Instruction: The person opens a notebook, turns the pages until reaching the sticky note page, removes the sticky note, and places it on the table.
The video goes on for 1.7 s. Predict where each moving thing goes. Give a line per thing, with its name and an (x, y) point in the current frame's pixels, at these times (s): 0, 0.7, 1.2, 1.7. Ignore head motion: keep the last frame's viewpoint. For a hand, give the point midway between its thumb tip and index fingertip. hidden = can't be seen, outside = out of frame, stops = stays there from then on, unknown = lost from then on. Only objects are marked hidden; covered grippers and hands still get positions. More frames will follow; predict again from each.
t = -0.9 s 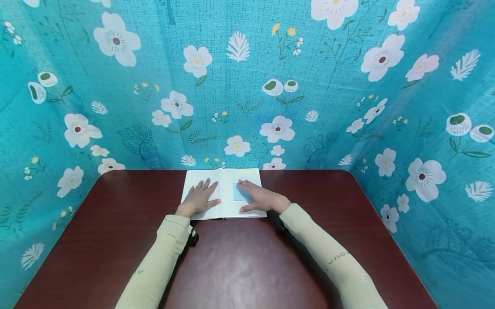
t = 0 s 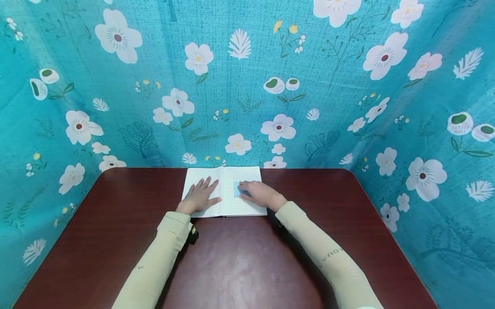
light blue sticky note: (241, 190) (242, 186) (261, 164) (271, 181)
right hand: (243, 192) (247, 183) (269, 165) (278, 185)

